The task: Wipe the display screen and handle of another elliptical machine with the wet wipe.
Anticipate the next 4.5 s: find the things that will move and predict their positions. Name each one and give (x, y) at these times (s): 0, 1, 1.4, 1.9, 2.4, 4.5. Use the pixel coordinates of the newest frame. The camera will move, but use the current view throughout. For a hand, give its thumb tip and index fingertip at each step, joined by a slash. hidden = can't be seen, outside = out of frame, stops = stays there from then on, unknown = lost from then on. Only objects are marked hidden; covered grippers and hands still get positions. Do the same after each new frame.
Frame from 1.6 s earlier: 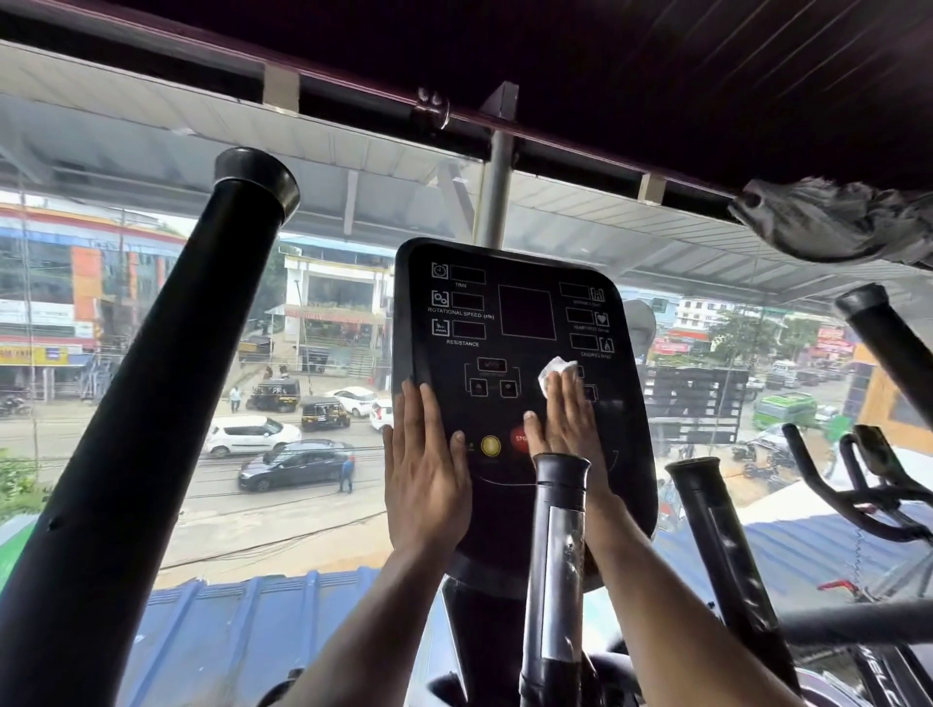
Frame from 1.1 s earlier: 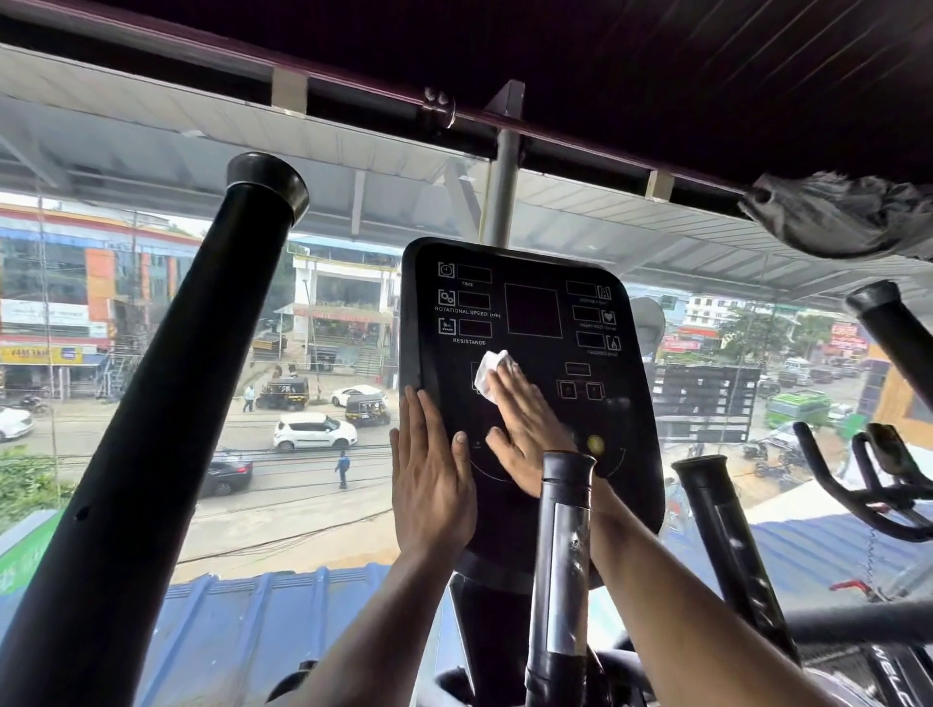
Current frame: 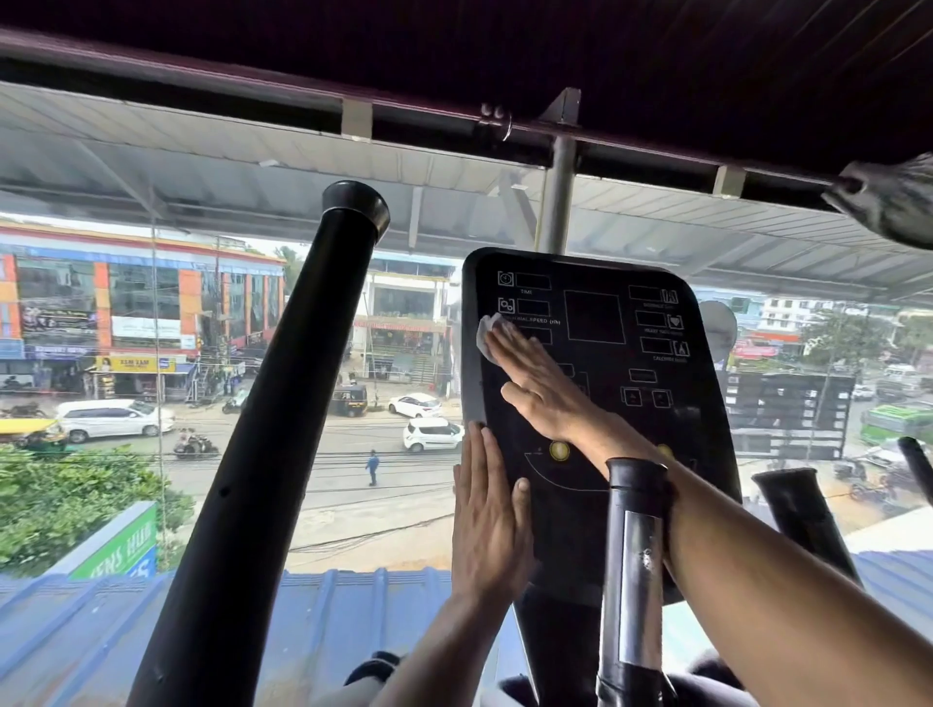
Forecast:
white wet wipe: (491, 334) (480, 363) (512, 449) (531, 424) (551, 398) (636, 372)
left hand: (517, 476)/(483, 428) (504, 510)/(481, 458) (484, 475)/(471, 437) (481, 443)/(466, 407) (488, 444)/(466, 408) (501, 424)/(471, 393)
right hand: (503, 383)/(489, 329) (500, 421)/(485, 360) (555, 529)/(534, 459) unknown

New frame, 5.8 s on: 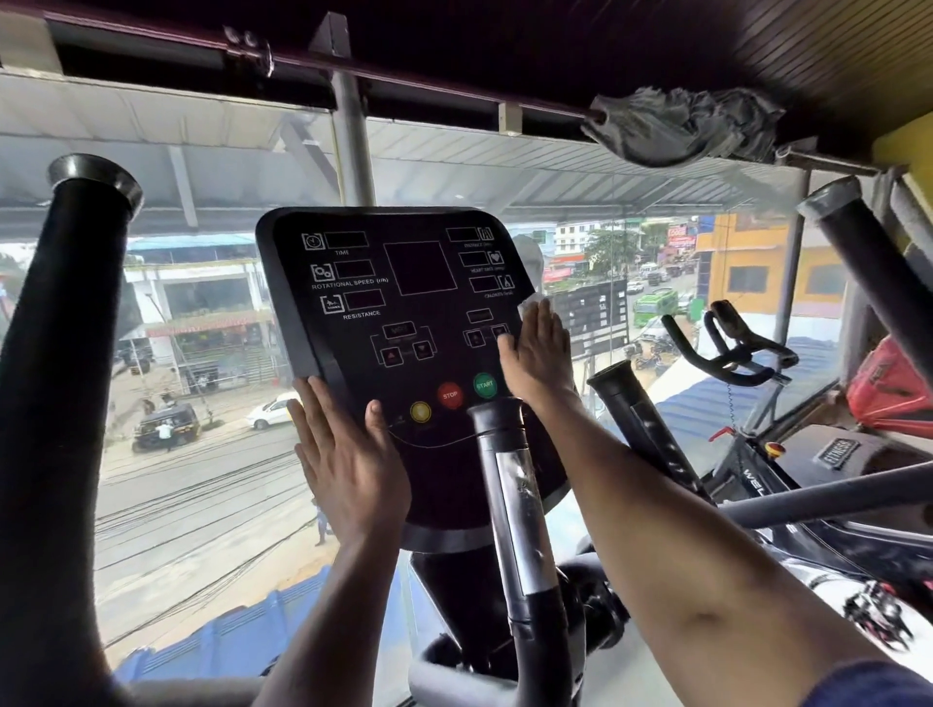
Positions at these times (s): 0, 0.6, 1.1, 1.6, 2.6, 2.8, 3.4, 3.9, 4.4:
white wet wipe: (534, 308) (575, 380) (577, 423) (545, 349) (530, 395) (538, 364) (510, 375) (469, 393) (434, 403)
left hand: (365, 404)/(309, 382) (362, 405)/(309, 381) (361, 405)/(309, 379) (361, 407)/(311, 381) (359, 411)/(311, 381) (360, 410)/(312, 379) (359, 412)/(312, 379) (360, 413)/(312, 377) (347, 421)/(312, 380)
right hand: (508, 337)/(536, 307) (556, 394)/(568, 393) (550, 464)/(574, 422) (518, 382)/(544, 348) (532, 456)/(526, 394) (515, 405)/(536, 362) (521, 429)/(515, 368) (471, 437)/(474, 394) (462, 440)/(439, 408)

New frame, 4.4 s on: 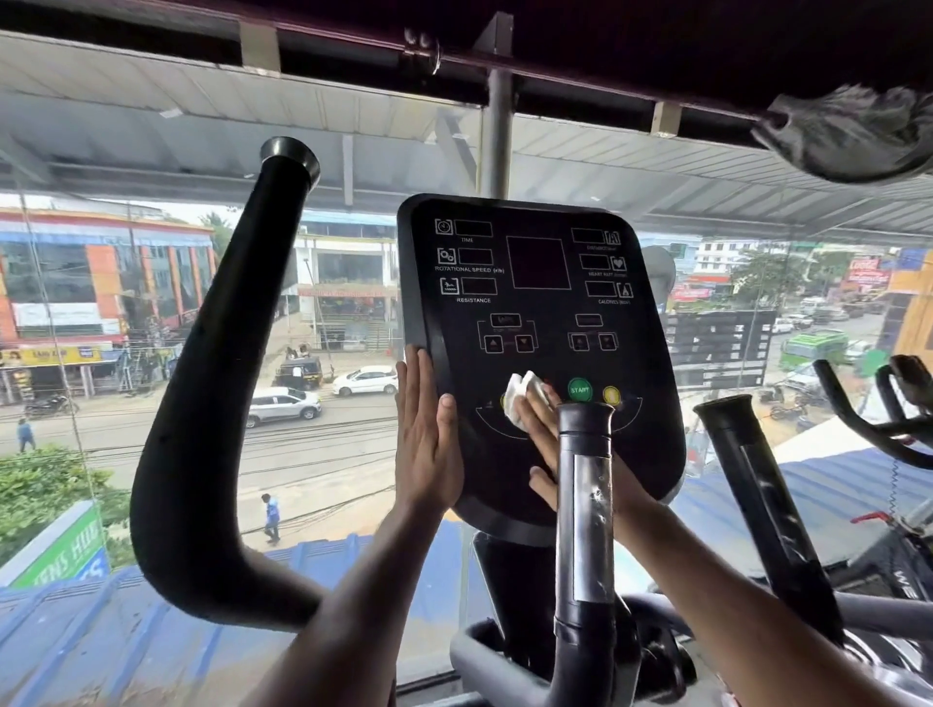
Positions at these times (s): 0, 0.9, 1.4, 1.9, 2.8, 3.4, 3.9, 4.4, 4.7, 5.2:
white wet wipe: (525, 396) (432, 310) (458, 406) (457, 398) (457, 410) (444, 382) (455, 412) (471, 400) (522, 434) (535, 436)
left hand: (442, 393)/(420, 351) (454, 395)/(419, 355) (436, 394)/(418, 355) (430, 399)/(421, 359) (444, 307)/(440, 271) (435, 306)/(438, 271) (443, 323)/(434, 279) (440, 335)/(425, 287) (440, 341)/(422, 287) (466, 351)/(450, 300)
right hand: (546, 439)/(529, 402) (457, 381)/(436, 310) (495, 488)/(476, 427) (466, 471)/(457, 397) (457, 485)/(461, 399) (444, 484)/(444, 383) (427, 505)/(458, 413) (435, 460)/(469, 396) (498, 489)/(521, 432) (527, 496)/(544, 433)

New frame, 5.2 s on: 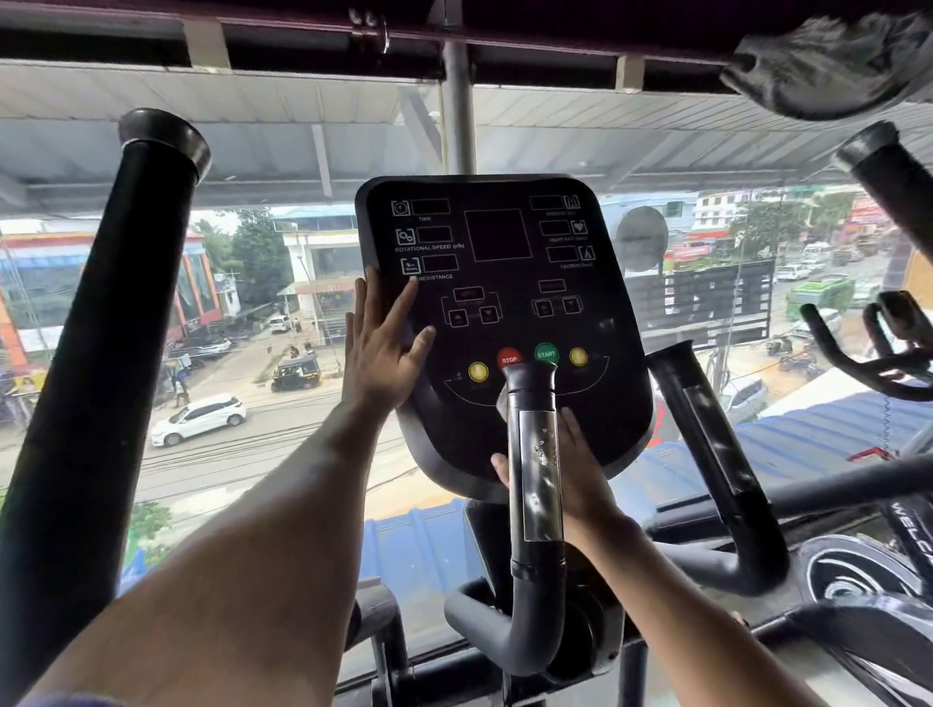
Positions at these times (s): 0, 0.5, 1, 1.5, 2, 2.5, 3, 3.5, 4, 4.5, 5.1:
white wet wipe: (504, 401) (548, 381) (580, 373) (620, 357) (639, 403) (627, 446) (601, 473) (611, 379) (617, 363) (604, 398) (554, 418)
right hand: (501, 458)/(513, 398) (522, 449)/(541, 390) (559, 417)/(587, 370) (585, 388)/(630, 349) (597, 427)/(639, 392) (569, 468)/(633, 442) (550, 497)/(614, 463) (588, 419)/(618, 374) (583, 399)/(622, 358) (583, 451)/(603, 395) (549, 496)/(550, 424)

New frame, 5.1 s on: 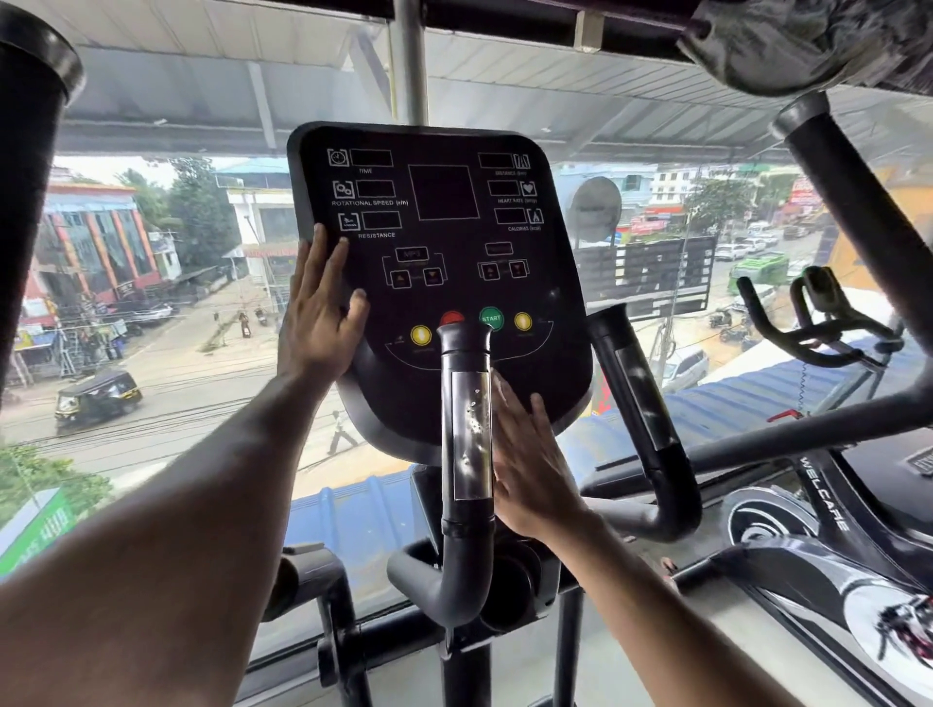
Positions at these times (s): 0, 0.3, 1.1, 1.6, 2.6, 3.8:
white wet wipe: (496, 382) (494, 372) (409, 379) (396, 412) (391, 335) (340, 290)
left hand: (359, 290)/(338, 240) (358, 288)/(334, 238) (354, 294)/(320, 255) (357, 293)/(323, 256) (361, 352)/(343, 280) (363, 159)/(418, 123)
right hand: (488, 458)/(491, 388) (468, 442)/(484, 375) (427, 431)/(419, 375) (419, 483)/(391, 398) (427, 370)/(390, 331) (388, 297)/(322, 258)

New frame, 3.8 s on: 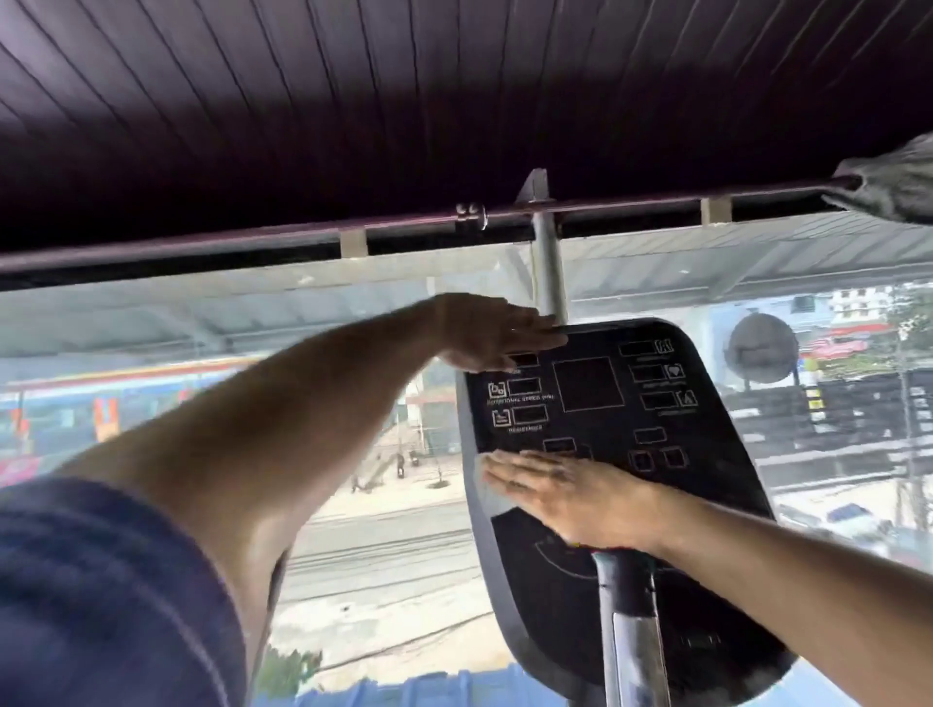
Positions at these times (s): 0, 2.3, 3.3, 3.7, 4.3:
white wet wipe: (494, 488) (581, 698) outside (732, 616) (583, 634)
left hand: (515, 372)/(561, 339) (550, 497)/(533, 442) (574, 615)/(557, 546) (561, 633)/(534, 561) (547, 589)/(514, 525)
right hand: (537, 493)/(479, 460) outside/(588, 680) outside (733, 657)/(747, 596) outside/(596, 638)

